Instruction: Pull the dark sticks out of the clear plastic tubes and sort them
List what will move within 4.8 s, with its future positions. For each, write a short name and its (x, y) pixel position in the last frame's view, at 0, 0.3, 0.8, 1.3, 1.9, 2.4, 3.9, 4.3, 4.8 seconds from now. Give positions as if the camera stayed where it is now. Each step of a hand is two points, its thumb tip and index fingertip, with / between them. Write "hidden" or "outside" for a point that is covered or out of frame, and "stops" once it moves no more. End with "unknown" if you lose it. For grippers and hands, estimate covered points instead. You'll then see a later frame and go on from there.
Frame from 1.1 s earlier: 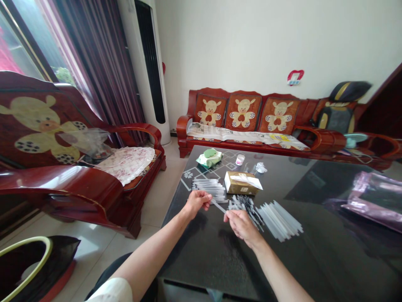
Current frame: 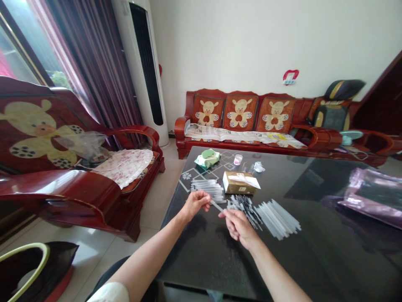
clear plastic tube: (218, 207) (219, 212) (263, 202) (278, 207) hidden hidden hidden hidden hidden
left hand: (211, 198)/(211, 200) (206, 192)/(204, 197) (205, 194)/(205, 195) (211, 203)/(208, 202) (221, 196)/(226, 190) (200, 203)/(203, 202) (216, 200)/(216, 202) stops
right hand: (225, 210)/(221, 219) (226, 215)/(227, 225) (267, 207)/(265, 207) (279, 213)/(277, 216) (260, 205)/(258, 205) (242, 208)/(240, 208) (222, 213)/(219, 221) (223, 210)/(220, 219) (223, 212)/(222, 219)

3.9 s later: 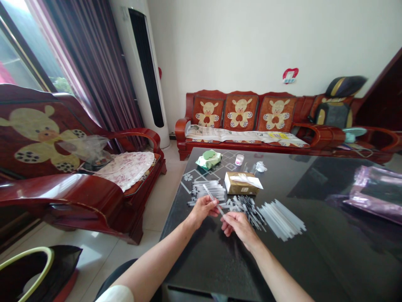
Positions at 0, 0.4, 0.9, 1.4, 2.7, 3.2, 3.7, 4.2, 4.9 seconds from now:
clear plastic tube: (212, 199) (213, 199) (213, 199) (213, 199) (201, 194) (205, 195) (198, 190) (215, 200) (222, 210)
left hand: (218, 201)/(218, 203) (218, 201)/(218, 203) (219, 201)/(218, 203) (219, 201)/(218, 204) (211, 195)/(210, 197) (213, 197)/(212, 199) (205, 190)/(204, 192) (223, 207)/(222, 204) (221, 204)/(221, 204)
right hand: (225, 215)/(222, 222) (226, 212)/(222, 221) (225, 213)/(224, 220) (224, 215)/(224, 218) (247, 207)/(247, 210) (229, 217)/(232, 226) (259, 213)/(260, 220) (226, 212)/(224, 220) (229, 213)/(226, 225)

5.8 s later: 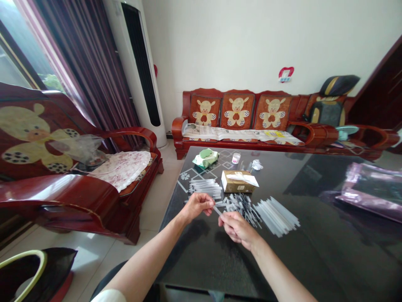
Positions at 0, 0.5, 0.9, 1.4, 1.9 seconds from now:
clear plastic tube: (217, 211) (217, 211) (219, 213) (262, 198) (277, 203)
left hand: (215, 204)/(214, 205) (214, 202)/(213, 205) (206, 194)/(203, 199) (206, 196)/(204, 200) (209, 201)/(206, 205)
right hand: (222, 214)/(221, 225) (220, 215)/(218, 225) (222, 217)/(224, 227) (264, 201)/(263, 204) (275, 207)/(276, 211)

